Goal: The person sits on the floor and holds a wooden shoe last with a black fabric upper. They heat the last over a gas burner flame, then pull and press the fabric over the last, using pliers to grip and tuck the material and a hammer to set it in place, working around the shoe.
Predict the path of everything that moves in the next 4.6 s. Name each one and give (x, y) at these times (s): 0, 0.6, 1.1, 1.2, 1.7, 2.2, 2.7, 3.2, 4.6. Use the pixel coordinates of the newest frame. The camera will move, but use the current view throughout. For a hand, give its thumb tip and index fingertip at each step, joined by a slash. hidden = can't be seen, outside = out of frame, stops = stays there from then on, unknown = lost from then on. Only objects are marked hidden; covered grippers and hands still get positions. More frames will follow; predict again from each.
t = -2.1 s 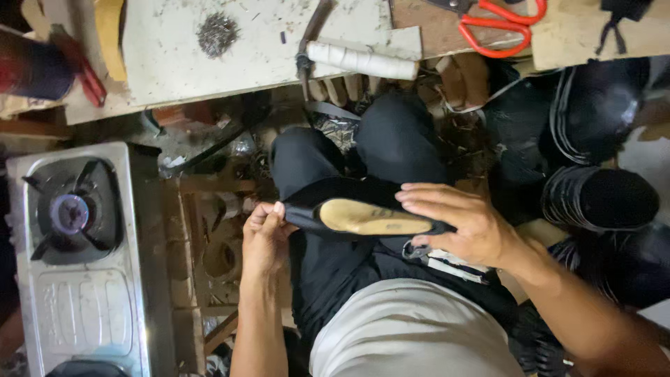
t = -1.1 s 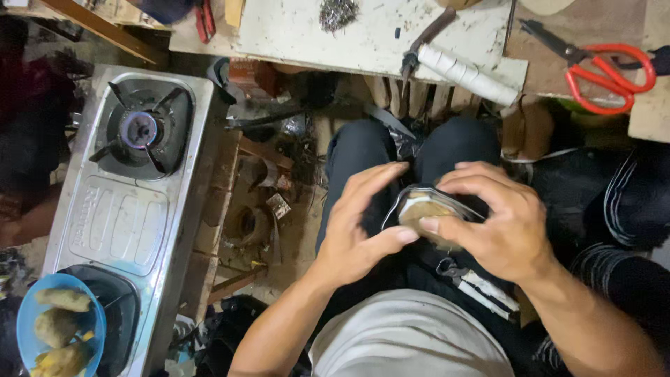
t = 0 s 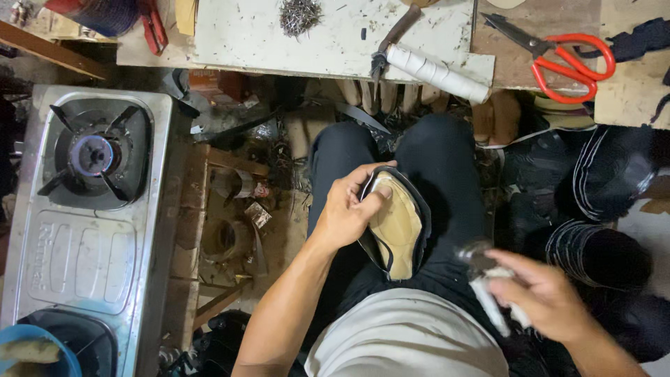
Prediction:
wooden shoe last with black fabric upper: (396, 222) (400, 230) (419, 246) (425, 250) (433, 251) (423, 246) (417, 252) (399, 256) (375, 196)
metal pliers with white-wrapped handles: (488, 285) (483, 240) (452, 246) (458, 248) (464, 236) (450, 234) (440, 235) (415, 249) (450, 279)
left hand: (387, 189)/(394, 169) (391, 205)/(396, 180) (417, 236)/(428, 205) (422, 240)/(434, 208) (433, 240)/(444, 206) (416, 221)/(435, 197) (411, 213)/(421, 206) (378, 227)/(383, 211) (357, 162)/(363, 144)
right hand: (477, 275)/(468, 246) (494, 266)/(475, 212) (461, 268)/(456, 270) (465, 272)/(461, 279) (461, 261)/(479, 270) (447, 254)/(456, 248) (449, 263)/(459, 262) (426, 281)/(434, 276) outside

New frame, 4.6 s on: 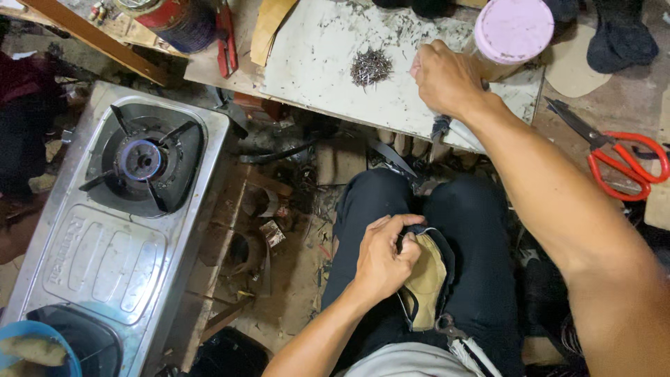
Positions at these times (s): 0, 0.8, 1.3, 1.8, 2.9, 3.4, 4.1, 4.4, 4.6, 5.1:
wooden shoe last with black fabric upper: (425, 276) (446, 315) (444, 318) (445, 309) (443, 312) (442, 309) (427, 292) (411, 261) (428, 262) (434, 264)
hammer with white-wrapped handle: (461, 126) (461, 126) (461, 126) (473, 135) (502, 321) (513, 320) (524, 145) (537, 167) stops
left hand: (411, 238)/(419, 221) (439, 272)/(447, 250) (439, 277)/(439, 267) (436, 273)/(435, 267) (440, 267)/(435, 262) (432, 281)/(429, 250) (420, 271)/(408, 233) (375, 235)/(362, 191) (387, 237)/(371, 189) (387, 248)/(403, 231)
right hand: (415, 67)/(416, 65) (455, 271)/(458, 266) (441, 271)/(446, 269) (479, 171)/(493, 139) (492, 346)/(495, 330) (490, 341)/(487, 326) (526, 168)/(530, 139) (489, 256)/(487, 226) (489, 303)/(475, 267) (480, 318)/(508, 286)

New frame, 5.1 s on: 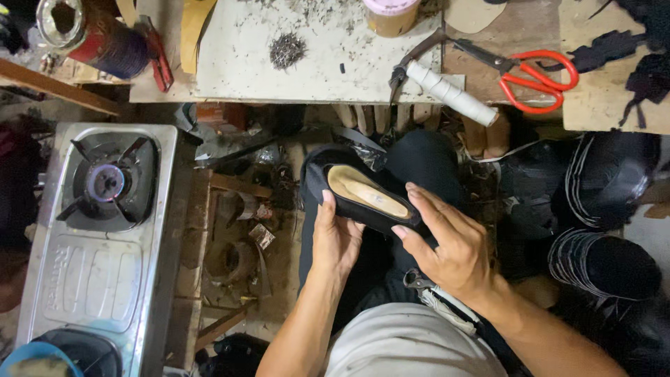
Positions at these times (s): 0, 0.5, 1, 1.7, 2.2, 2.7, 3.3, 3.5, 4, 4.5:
wooden shoe last with black fabric upper: (361, 194) (374, 256) (395, 276) (395, 282) (387, 187) (394, 189) (387, 192) (386, 193) (386, 192) (388, 197)
metal pliers with white-wrapped handles: (440, 299) (440, 299) (440, 299) (440, 299) (432, 291) (442, 284) (515, 205) (452, 211) (436, 186) (447, 202)
left hand: (324, 193)/(341, 178) (345, 230)/(354, 209) (362, 245)/(359, 241) (348, 243)/(413, 240) (401, 223)/(376, 187) (418, 215)/(406, 174) (416, 216)/(399, 185) (416, 216)/(401, 185) (416, 215)/(400, 183) (416, 219)/(402, 191)
right hand: (401, 226)/(414, 189) (423, 241)/(419, 217) (437, 245)/(439, 237) (433, 246)/(419, 244) (433, 309)/(438, 273) (446, 300)/(445, 268) (547, 237)/(488, 175) (448, 230)/(435, 209) (432, 195)/(440, 198) (441, 209)/(448, 210)

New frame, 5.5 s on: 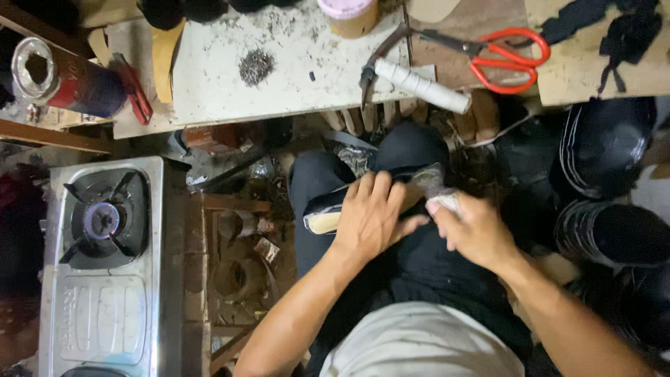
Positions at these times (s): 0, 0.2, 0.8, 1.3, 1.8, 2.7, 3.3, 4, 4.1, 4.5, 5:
wooden shoe last with black fabric upper: (375, 199) (357, 205) (327, 181) (336, 180) (340, 176) (343, 163) (343, 161) (369, 192) (347, 200) (339, 199) (157, 189)
metal pliers with white-wrapped handles: (442, 200) (457, 205) (379, 243) (354, 232) (347, 219) (344, 211) (377, 194) (459, 191) (429, 230) (401, 233) (192, 175)
left hand: (413, 218)/(396, 183) (429, 199)/(414, 172) (294, 216)/(279, 212) (317, 226)/(306, 203) (316, 224)/(306, 202) (319, 192)/(313, 175) (316, 203)/(303, 170) (293, 209)/(274, 179) (295, 204)/(298, 182) (296, 196)/(302, 189) (292, 189)/(301, 182)
right hand: (431, 206)/(433, 212) (451, 209)/(446, 221) (378, 250)/(371, 247) (357, 238)/(350, 228) (350, 226)/(348, 209) (351, 218)/(359, 214) (376, 202)/(381, 200) (430, 213)/(432, 189) (408, 232)/(411, 205) (393, 221)/(390, 203) (212, 179)/(192, 155)

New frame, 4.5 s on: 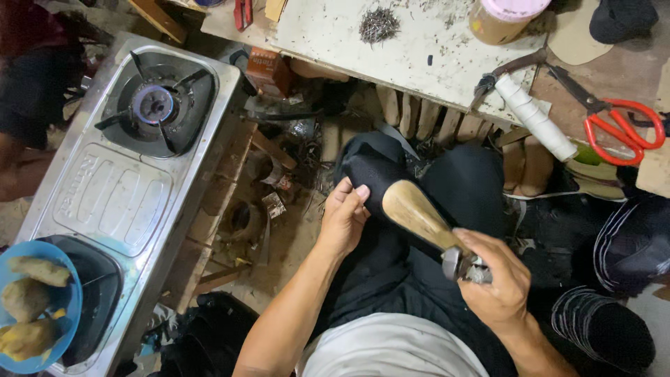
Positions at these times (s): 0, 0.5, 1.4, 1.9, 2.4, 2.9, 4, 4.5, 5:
wooden shoe last with black fabric upper: (408, 207) (251, 121) (341, 203) (446, 260) (458, 263) (443, 256) (462, 265) stops
metal pliers with white-wrapped handles: (466, 267) (316, 128) (409, 194) (489, 268) (500, 251) (484, 245) (508, 252) stops
left hand: (362, 185)/(368, 180) (355, 175)/(365, 172) (289, 183)/(289, 130) (460, 254)/(456, 199) (471, 257)/(471, 200) (455, 223)/(468, 196) (479, 243)/(477, 205) (476, 233)/(476, 202) (477, 230)/(476, 201)
right hand: (456, 251)/(469, 235) (308, 135)/(307, 105) (404, 208)/(395, 204) (490, 277)/(481, 270) (522, 275)/(496, 235) (504, 262)/(487, 220) (524, 274)/(504, 232) (512, 267)/(496, 227) (514, 274)/(503, 228)

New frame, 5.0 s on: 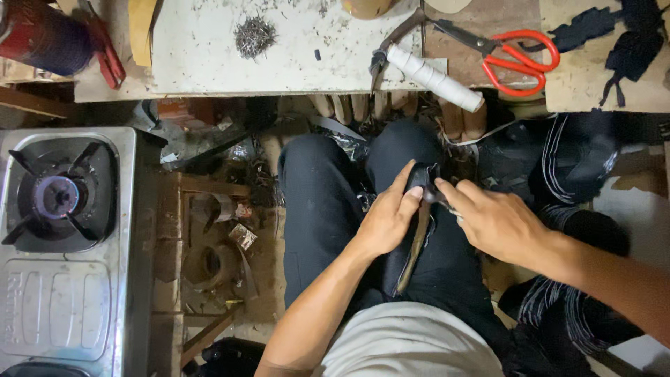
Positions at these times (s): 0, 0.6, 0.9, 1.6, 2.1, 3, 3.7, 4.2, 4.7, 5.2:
wooden shoe last with black fabric upper: (410, 230) (410, 229) (417, 235) (418, 236) (418, 239) (419, 245) (419, 249) (407, 249) (410, 254) (417, 255)
metal pliers with white-wrapped handles: (448, 204) (443, 201) (457, 201) (455, 210) (455, 215) (453, 231) (450, 238) (430, 243) (428, 249) (440, 253)
left hand: (414, 192)/(408, 163) (411, 190)/(409, 163) (423, 201)/(418, 170) (427, 197)/(435, 171) (428, 199)/(435, 176) (426, 212)/(426, 188) (423, 218)/(423, 193) (409, 221)/(416, 195) (405, 225)/(413, 206) (414, 228)/(416, 203)
right hand: (464, 220)/(440, 180) (454, 217)/(434, 175) (475, 214)/(454, 183) (469, 221)/(460, 186) (464, 228)/(460, 192) (454, 249)/(453, 226) (450, 253)/(449, 222) (432, 255)/(438, 218) (429, 263)/(433, 219) (442, 272)/(439, 227)

